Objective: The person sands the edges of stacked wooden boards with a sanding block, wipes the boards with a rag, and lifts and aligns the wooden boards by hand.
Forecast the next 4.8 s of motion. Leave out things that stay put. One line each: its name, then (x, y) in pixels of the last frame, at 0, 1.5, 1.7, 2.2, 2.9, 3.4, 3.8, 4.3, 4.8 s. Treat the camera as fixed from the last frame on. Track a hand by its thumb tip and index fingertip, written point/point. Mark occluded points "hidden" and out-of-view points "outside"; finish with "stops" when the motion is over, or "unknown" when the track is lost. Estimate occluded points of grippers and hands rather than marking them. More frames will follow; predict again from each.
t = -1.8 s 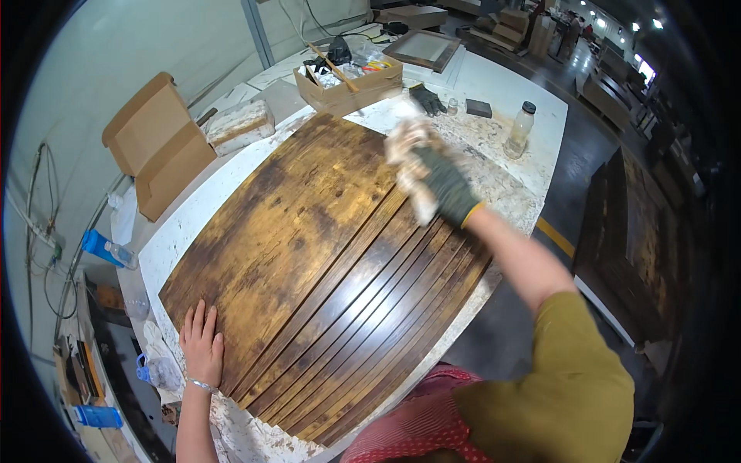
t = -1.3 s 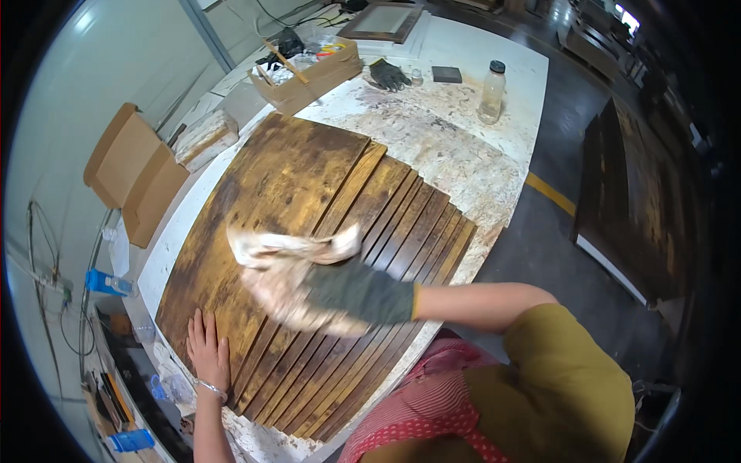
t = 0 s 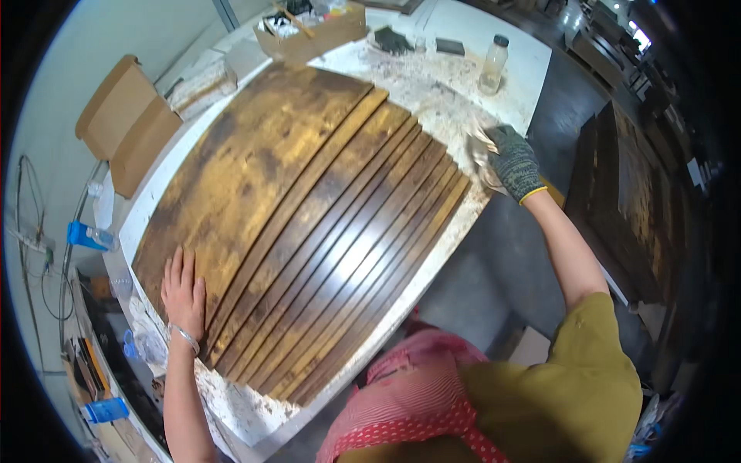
stained white rag: (484, 156) (490, 153) (440, 148) (411, 183) (271, 354) (327, 320) (340, 306) (390, 215) (424, 177)
left hand: (197, 280)/(188, 254) (196, 279)/(186, 253) (197, 278)/(187, 252) (207, 270)/(195, 245) (212, 258)/(200, 233) (214, 255)/(201, 229) (208, 261)/(197, 236) (201, 270)/(192, 245) (199, 276)/(189, 251)
right hand: (476, 157)/(469, 137) (489, 145)/(482, 130) (444, 175)/(433, 156) (397, 238)/(384, 219) (280, 389)/(267, 376) (326, 341)/(316, 325) (356, 319)/(343, 308) (388, 245)/(373, 228) (411, 228)/(392, 207)

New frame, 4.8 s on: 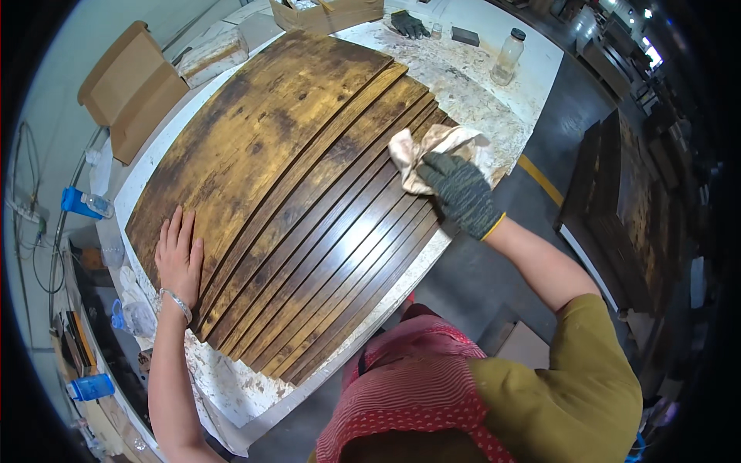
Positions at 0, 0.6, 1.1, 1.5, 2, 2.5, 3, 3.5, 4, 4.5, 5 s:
stained white rag: (438, 153) (470, 136) (481, 140) (493, 145) (477, 175) (504, 142) (391, 271) (355, 329) (353, 343) (343, 318) (356, 344)
right hand: (421, 203)/(404, 180) (485, 164)/(471, 142) (490, 159)/(483, 135) (490, 172)/(479, 157) (484, 201)/(475, 185) (512, 165)/(507, 149) (385, 325)/(373, 305) (368, 353)/(359, 329) (368, 342)/(362, 329) (343, 357)/(328, 336) (374, 347)/(365, 326)

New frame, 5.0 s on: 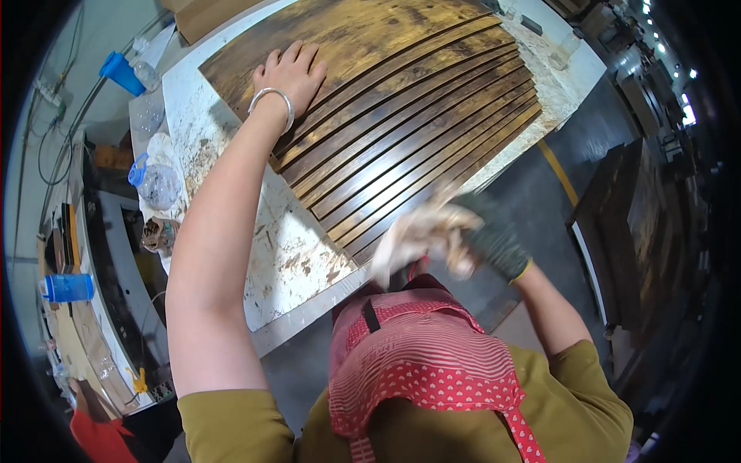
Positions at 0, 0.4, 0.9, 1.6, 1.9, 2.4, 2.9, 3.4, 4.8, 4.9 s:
stained white rag: (424, 234) (367, 273) (531, 151) (515, 86) (472, 104) (524, 66) (547, 62) stops
left hand: (320, 65)/(310, 46) (317, 67)/(306, 48) (315, 72)/(304, 53) (293, 87)/(288, 66) (290, 91)/(286, 70) (304, 108)/(300, 86) unknown
right hand: (455, 226)/(449, 203) (370, 291)/(348, 279) (523, 161)/(523, 153) (531, 108)/(526, 92) (486, 128)/(475, 112) (537, 71)/(536, 58) outside outside (333, 14)/(341, 18) (339, 14)/(347, 18)

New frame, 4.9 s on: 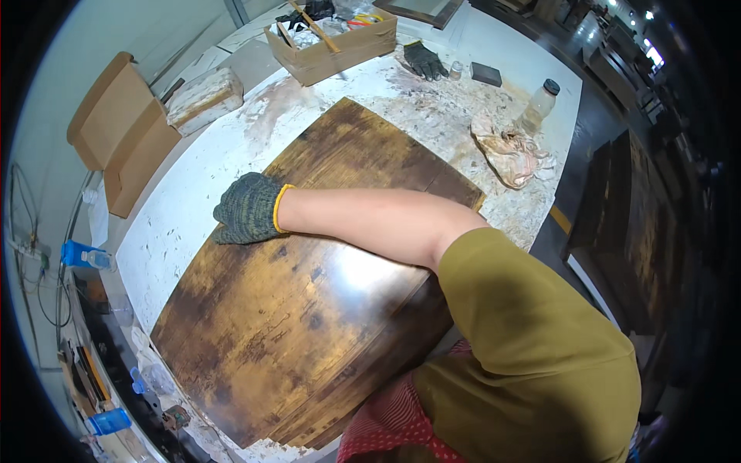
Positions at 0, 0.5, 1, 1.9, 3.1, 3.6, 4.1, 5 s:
stack of brown wooden boards: (315, 278) (312, 295) (316, 278) (342, 296) (324, 278) (277, 260) (326, 231) (345, 209)
right hand: (219, 239)/(236, 216) (242, 232)/(255, 207) (226, 226)/(257, 205) (489, 274)/(477, 250) (415, 346)/(416, 347) (350, 220)/(355, 234) (343, 170)/(342, 169) (366, 143)/(350, 153)

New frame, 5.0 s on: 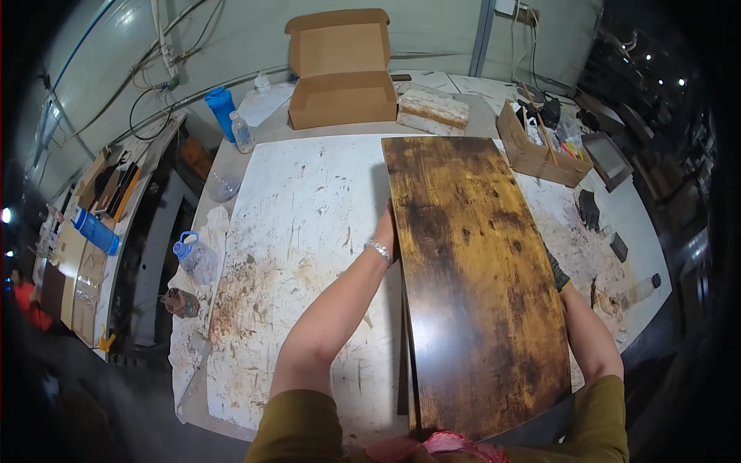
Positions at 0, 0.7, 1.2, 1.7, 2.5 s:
stack of brown wooden boards: (477, 278) (453, 309) (455, 305) (451, 287) (430, 283)
left hand: (396, 197)/(416, 204) (365, 354)/(383, 354) (367, 335)/(386, 335) (322, 297)/(347, 296) (375, 204)/(380, 212)
right hand: (537, 243)/(519, 241) (519, 351)/(510, 338) (521, 344)/(510, 329) (528, 314)/(518, 298) (498, 252)/(490, 248)

